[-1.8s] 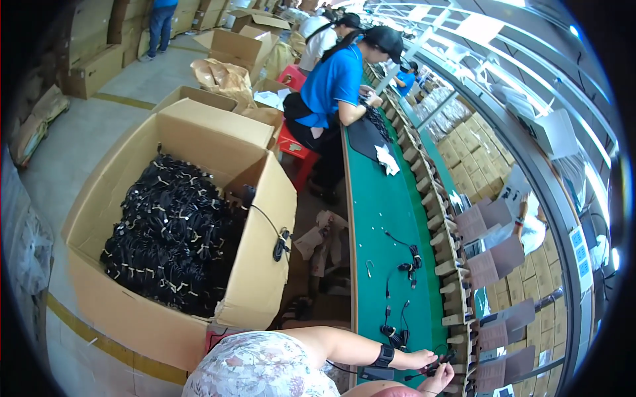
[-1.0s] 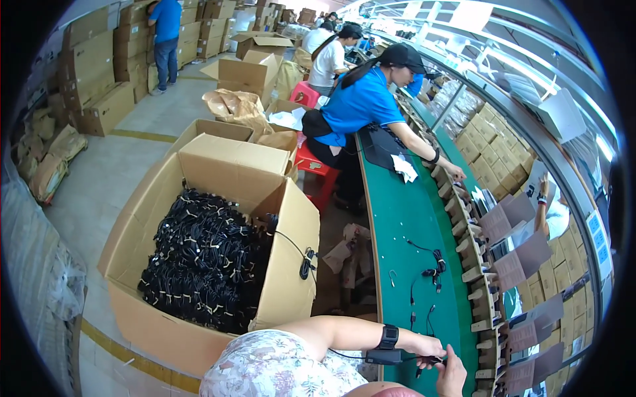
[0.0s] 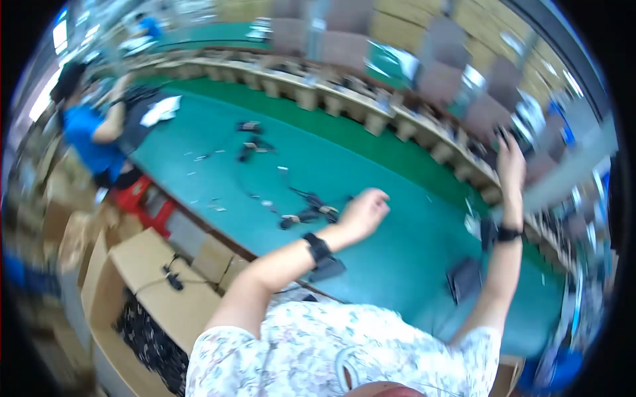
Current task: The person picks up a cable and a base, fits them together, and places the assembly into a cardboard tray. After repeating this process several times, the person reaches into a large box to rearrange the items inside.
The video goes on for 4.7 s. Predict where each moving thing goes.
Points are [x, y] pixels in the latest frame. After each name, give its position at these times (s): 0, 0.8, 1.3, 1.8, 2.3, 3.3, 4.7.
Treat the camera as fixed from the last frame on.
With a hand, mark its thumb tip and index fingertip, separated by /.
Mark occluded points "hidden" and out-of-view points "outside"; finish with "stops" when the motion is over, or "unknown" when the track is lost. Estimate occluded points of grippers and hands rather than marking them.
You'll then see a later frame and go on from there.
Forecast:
coiled black USB cable: [502, 136] [483, 145] hidden hidden hidden hidden hidden
flat black base: [464, 277] [464, 277] [464, 277] hidden hidden [416, 233] [483, 151]
left hand: [387, 207]/[386, 198] [379, 214]/[381, 205] [378, 215]/[382, 209] [376, 211]/[381, 208] [379, 212]/[384, 209] [391, 227]/[393, 212] [301, 225]/[300, 211]
right hand: [502, 140]/[505, 133] [482, 145]/[486, 148] [487, 150]/[488, 152] [406, 131]/[410, 118] [416, 144]/[418, 135] [412, 253]/[429, 216] [486, 147]/[492, 151]

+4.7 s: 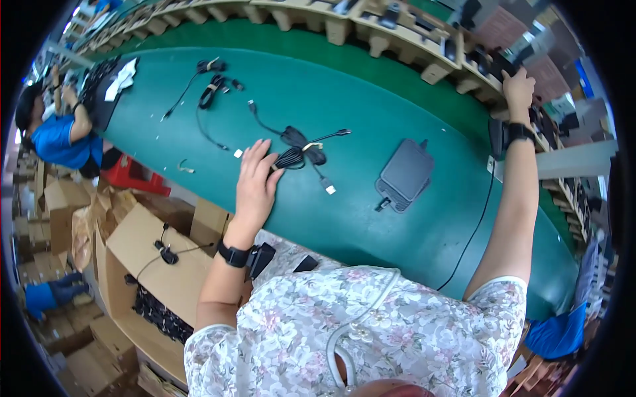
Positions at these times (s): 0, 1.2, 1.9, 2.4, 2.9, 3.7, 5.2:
coiled black USB cable: [303, 145] [329, 126] [362, 171] [511, 80] hidden hidden hidden
flat black base: [407, 170] [407, 170] [407, 170] [407, 170] [407, 170] [402, 171] [502, 64]
left hand: [278, 171]/[273, 156] [333, 135]/[352, 148] [352, 168]/[354, 156] [300, 201]/[302, 170] [292, 194]/[295, 169] [286, 185]/[294, 164] [277, 180]/[274, 170]
right hand: [504, 65]/[511, 71] [337, 127]/[336, 91] [382, 174]/[371, 149] [522, 68]/[524, 80] [495, 60]/[500, 67] [419, 167]/[402, 133] [494, 60]/[507, 71]

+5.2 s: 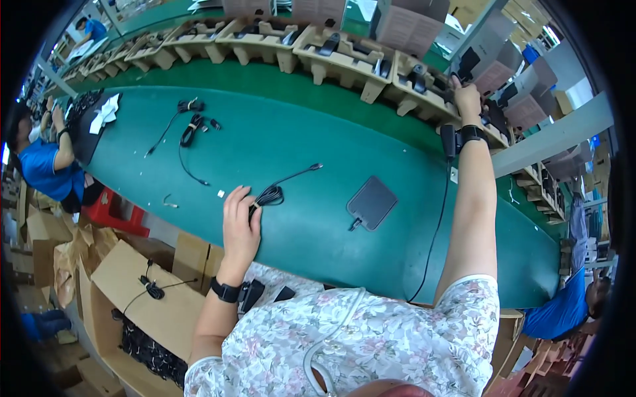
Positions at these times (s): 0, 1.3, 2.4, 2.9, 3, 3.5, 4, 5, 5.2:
coiled black USB cable: [266, 198] [308, 187] [424, 76] [432, 80] [429, 73] hidden hidden hidden hidden
coiled black USB cable: [190, 130] [190, 130] hidden [194, 119] [196, 124] [253, 153] [243, 152] stops
coiled black USB cable: [190, 105] [190, 105] [190, 105] [201, 113] [205, 118] [254, 144] [241, 144] stops
flat black base: [459, 79] [450, 100] hidden hidden hidden hidden hidden hidden hidden
flat black base: [372, 202] [372, 202] [372, 202] [372, 202] [372, 202] [372, 202] [372, 202] [334, 161] [406, 58]
left hand: [258, 209]/[254, 200] [294, 198]/[291, 184] [213, 111]/[197, 87] [199, 118]/[188, 114] [205, 123]/[194, 123] [256, 178]/[252, 155] [252, 178]/[249, 156] [319, 179]/[318, 166] [271, 170]/[258, 145]
right hand: [452, 77]/[465, 85] [324, 170]/[311, 147] [426, 86]/[430, 71] [431, 75]/[436, 72] [427, 72]/[434, 71] [430, 76]/[431, 73] [357, 192]/[357, 151] [352, 131]/[351, 121] [416, 58]/[420, 61]

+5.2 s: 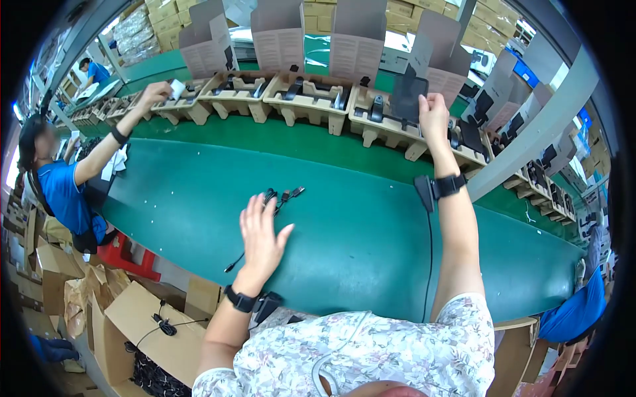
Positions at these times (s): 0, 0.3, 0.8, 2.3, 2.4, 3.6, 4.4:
coiled black USB cable: [277, 205] [277, 205] [247, 234] hidden hidden hidden hidden
flat black base: [408, 99] [400, 107] [401, 110] [401, 110] [401, 110] hidden hidden
left hand: [289, 228]/[275, 204] [259, 233]/[252, 216] [269, 232]/[260, 216] [242, 229]/[242, 222] [242, 229]/[241, 222] [238, 201]/[229, 187] [215, 160]/[203, 159]
right hand: [418, 99]/[422, 100] [418, 107]/[424, 106] [276, 226]/[262, 208] [374, 87]/[383, 90] [374, 88]/[382, 91] [485, 351]/[488, 348] outside

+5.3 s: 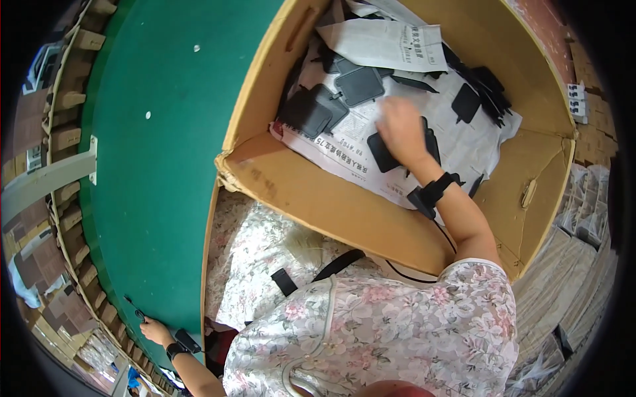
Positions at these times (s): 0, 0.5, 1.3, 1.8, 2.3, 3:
large newspaper sheet: [363, 144] [381, 158] [458, 88] [278, 275] [406, 295] outside
left hand: [144, 316]/[145, 324] [132, 305]/[119, 305] [198, 226]/[118, 191] [233, 269]/[183, 177] [384, 260]/[398, 244] outside
right hand: [386, 127]/[391, 104] [365, 125]/[365, 120] [559, 69]/[558, 51] [175, 203]/[131, 112] [388, 271]/[378, 235] outside

